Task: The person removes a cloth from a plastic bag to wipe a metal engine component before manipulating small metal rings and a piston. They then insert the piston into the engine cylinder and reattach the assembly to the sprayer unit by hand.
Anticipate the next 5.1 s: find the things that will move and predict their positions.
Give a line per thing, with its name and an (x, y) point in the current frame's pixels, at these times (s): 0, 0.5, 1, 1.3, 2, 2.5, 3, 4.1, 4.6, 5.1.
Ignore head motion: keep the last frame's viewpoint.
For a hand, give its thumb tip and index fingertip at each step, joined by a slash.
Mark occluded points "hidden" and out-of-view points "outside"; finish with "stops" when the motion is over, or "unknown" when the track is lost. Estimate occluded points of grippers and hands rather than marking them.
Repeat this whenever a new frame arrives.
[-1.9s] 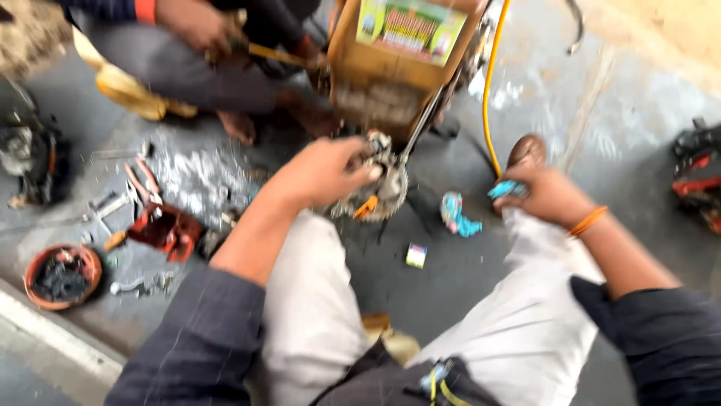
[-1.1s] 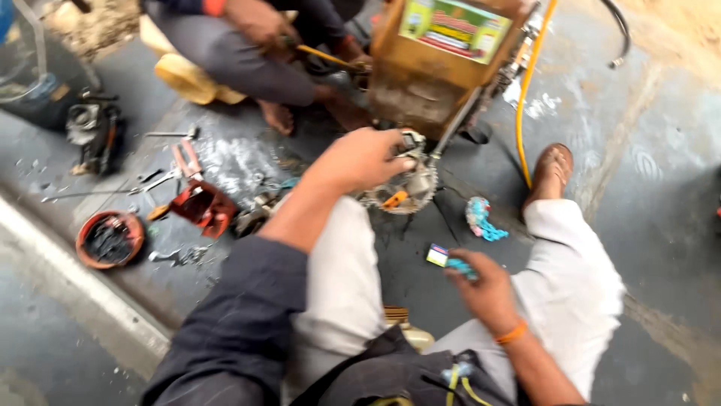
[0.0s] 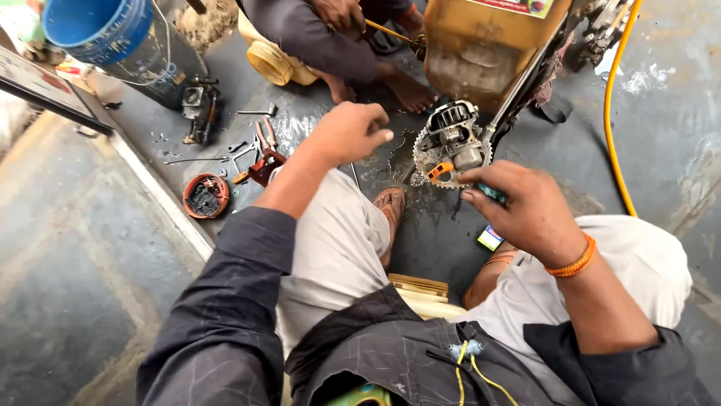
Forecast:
pink and blue cloth scrap: (489, 193) (502, 203) (505, 194) (589, 163) (554, 128) (460, 139) (473, 136) (506, 109) (493, 132) (486, 153)
small metal piston: (453, 134) (453, 134) (453, 134) (453, 134) (453, 134) (444, 148) (441, 143) (441, 149) (463, 133) (468, 136)
left hand: (391, 136)/(384, 122) (417, 158)/(412, 141) (448, 219)/(444, 206) (471, 164)/(471, 165) (439, 96)/(442, 86) (444, 162)/(434, 147) (444, 162)/(436, 141) (447, 162)/(436, 148) (455, 148)/(449, 130) (460, 155)/(463, 136)
right hand: (466, 198)/(462, 180) (479, 209)/(478, 189) (488, 200)/(486, 184) (549, 159)/(554, 147) (549, 139)/(551, 119) (455, 164)/(451, 140) (465, 151)/(460, 131) (505, 88)/(507, 106) (480, 131)/(486, 118) (467, 148)/(465, 131)

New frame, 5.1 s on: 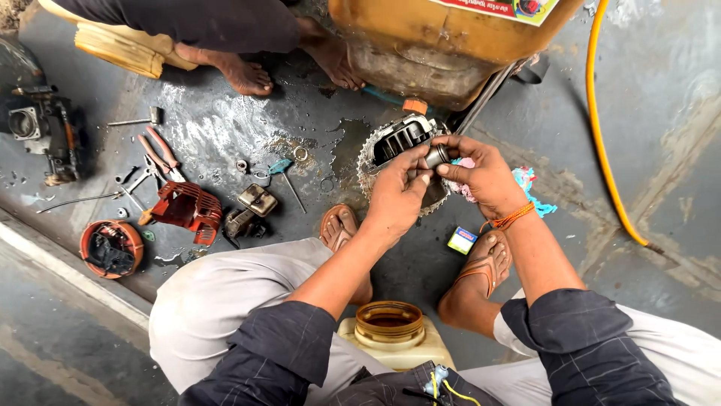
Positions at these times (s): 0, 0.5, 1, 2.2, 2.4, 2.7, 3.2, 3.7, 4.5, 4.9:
pink and blue cloth scrap: (461, 176) (464, 174) (475, 211) (505, 302) (523, 357) hidden hidden hidden hidden hidden
small blue and white cardboard box: (462, 240) (462, 240) (462, 240) (560, 246) (523, 245) (507, 199) (502, 211) (496, 210) (482, 212) (488, 200)
small metal piston: (436, 157) (434, 159) (409, 165) hidden hidden hidden hidden hidden hidden hidden
left hand: (428, 178)/(429, 150) (421, 181)/(424, 157) (420, 169)/(416, 148) (586, 332)/(637, 200) (556, 339)/(591, 229) (529, 260)/(519, 185) (494, 266)/(507, 200) (482, 247)/(470, 201) (464, 256)/(460, 210) (461, 244)/(460, 203)
right hand: (437, 173)/(431, 145) (441, 174)/(437, 145) (472, 192)/(476, 185) (611, 307)/(633, 297) (574, 324)/(587, 309) (523, 242)/(536, 215) (522, 237)/(519, 209) (502, 227)/(501, 178) (484, 239)/(483, 191) (481, 228)/(485, 189)

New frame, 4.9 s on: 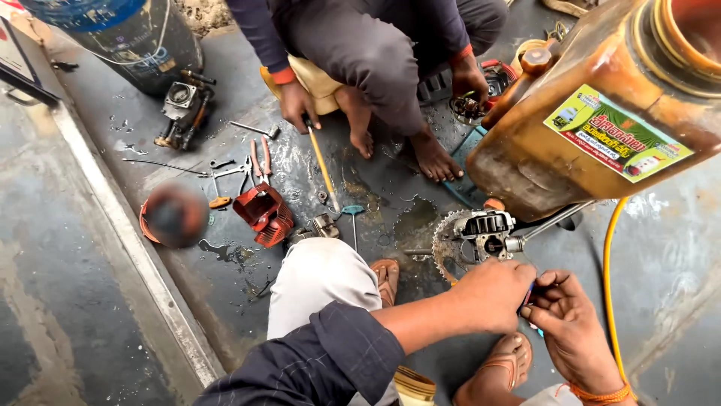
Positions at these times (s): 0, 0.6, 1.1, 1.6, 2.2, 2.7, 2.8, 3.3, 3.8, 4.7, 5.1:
small blue and white cardboard box: (527, 297) (531, 277) hidden hidden (506, 278) (507, 280) (507, 281) (508, 283) (509, 297) (513, 294) (506, 289)
left hand: (513, 315)/(519, 284) (522, 277)/(518, 258) (514, 287)/(518, 269) (517, 295)/(516, 276) (528, 299)/(545, 252) (513, 303)/(539, 273) (510, 302)/(534, 274) (537, 308)/(564, 264) (540, 323)/(570, 273) (552, 333)/(587, 289) (542, 330)/(580, 285)
right hand: (526, 311)/(538, 281) (533, 295)/(536, 267) (524, 293)/(527, 278) (525, 295)/(525, 285) (542, 300)/(547, 290) (541, 299)/(557, 278) (541, 298)/(552, 275) (548, 305)/(557, 278) (556, 305)/(566, 289) (567, 309)/(569, 307) (573, 318)/(563, 307)

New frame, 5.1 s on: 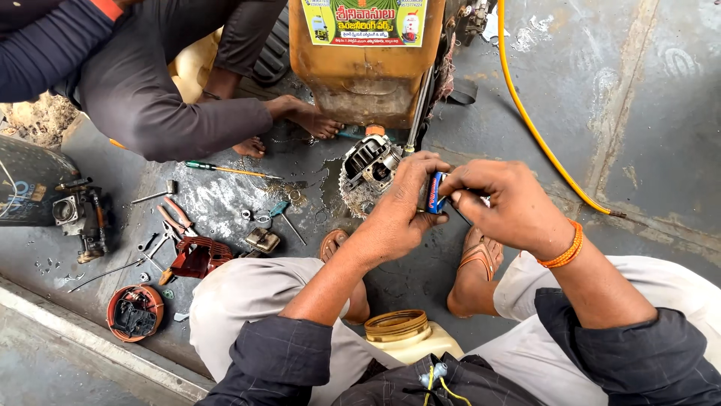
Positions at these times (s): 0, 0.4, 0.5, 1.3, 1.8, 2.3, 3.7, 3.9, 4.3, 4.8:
small blue and white cardboard box: (435, 193) (440, 187) (439, 188) (461, 183) (463, 222) (425, 267) stops
small clear plastic bag: hidden hidden hidden hidden (466, 151) (440, 185) (440, 191) (432, 191) (432, 192) (424, 228)
left hand: (445, 223)/(447, 167) (446, 214)/(443, 160) (446, 214)/(443, 160) (429, 210)/(435, 157) (449, 251)/(437, 192) (416, 179)/(421, 182) (424, 179)/(427, 200) (424, 172)/(429, 194) (426, 180)/(425, 192) (417, 210)/(421, 204)
right hand: (462, 197)/(448, 193) (447, 195)/(454, 182) (448, 195)/(452, 180) (446, 189)/(440, 179) (485, 150)/(485, 144) (452, 184)/(447, 165) (480, 143)/(441, 169) (459, 157)/(427, 184) (450, 166)/(428, 174) (508, 128)/(469, 142)

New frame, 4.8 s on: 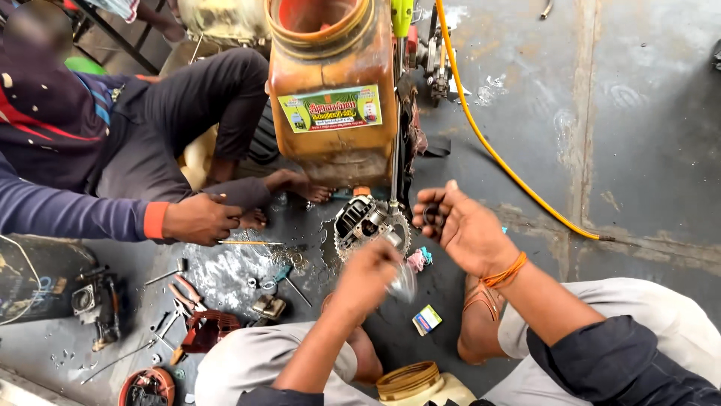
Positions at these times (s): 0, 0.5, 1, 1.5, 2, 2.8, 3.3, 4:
small clear plastic bag: (401, 280) hidden hidden hidden hidden hidden (292, 337) (292, 337)
thin dark piston rings: (433, 214) (409, 229) (402, 238) (400, 239) (400, 233) (401, 248) (428, 238) (458, 226)
dark finned engine cylinder: hidden hidden hidden hidden hidden hidden (238, 352) (265, 342)
left hand: (390, 264)/(393, 258) (398, 244)/(397, 246) (397, 254)/(399, 248) (392, 256)/(394, 247) (370, 249)/(370, 241) (248, 258)/(241, 249) (210, 349)/(215, 345) (278, 322)/(259, 328)
right hand: (453, 182)/(424, 198) (414, 225)/(402, 213) (407, 235)/(403, 226) (410, 236)/(406, 225) (418, 231)/(414, 225) (421, 252)/(414, 233) unknown

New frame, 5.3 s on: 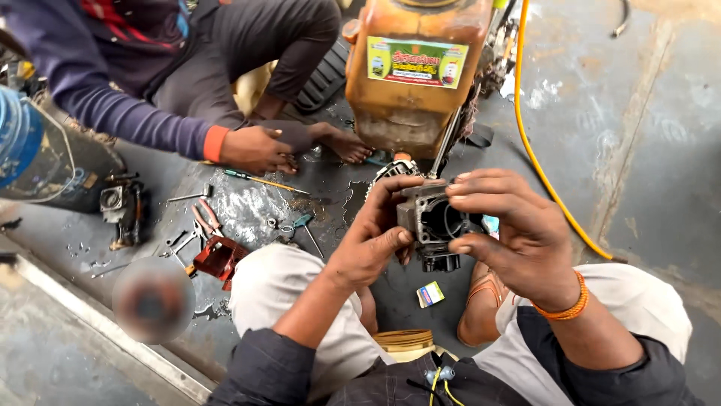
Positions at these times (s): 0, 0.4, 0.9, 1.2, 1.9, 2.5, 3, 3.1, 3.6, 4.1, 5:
thin dark piston rings: (447, 219) (445, 214) (446, 218) (446, 218) (454, 220) (444, 217) (496, 209) (506, 207) (513, 181) (485, 190) (454, 216)
dark finned engine cylinder: (434, 223) (431, 222) (432, 225) (431, 224) (435, 229) (432, 225) (385, 194) (330, 162) (235, 271) hidden hidden
left hand: (410, 235)/(418, 181) (406, 226)/(415, 185) (410, 229)/(418, 187) (410, 229)/(419, 187) (411, 229)/(422, 187) (405, 231)/(418, 185) (371, 208)/(363, 167) (318, 187)/(297, 151) (248, 275)/(225, 261) (284, 196)/(298, 211) (443, 231)/(443, 210)
right hand: (453, 249)/(462, 200) (442, 241)/(447, 202) (440, 250)/(446, 209) (441, 247)/(447, 213) (451, 242)/(453, 214) (460, 244)/(465, 210) (499, 212)/(497, 214) (515, 194)/(509, 190) (538, 171)/(524, 160) (499, 193)/(500, 169) (469, 222)/(467, 210)

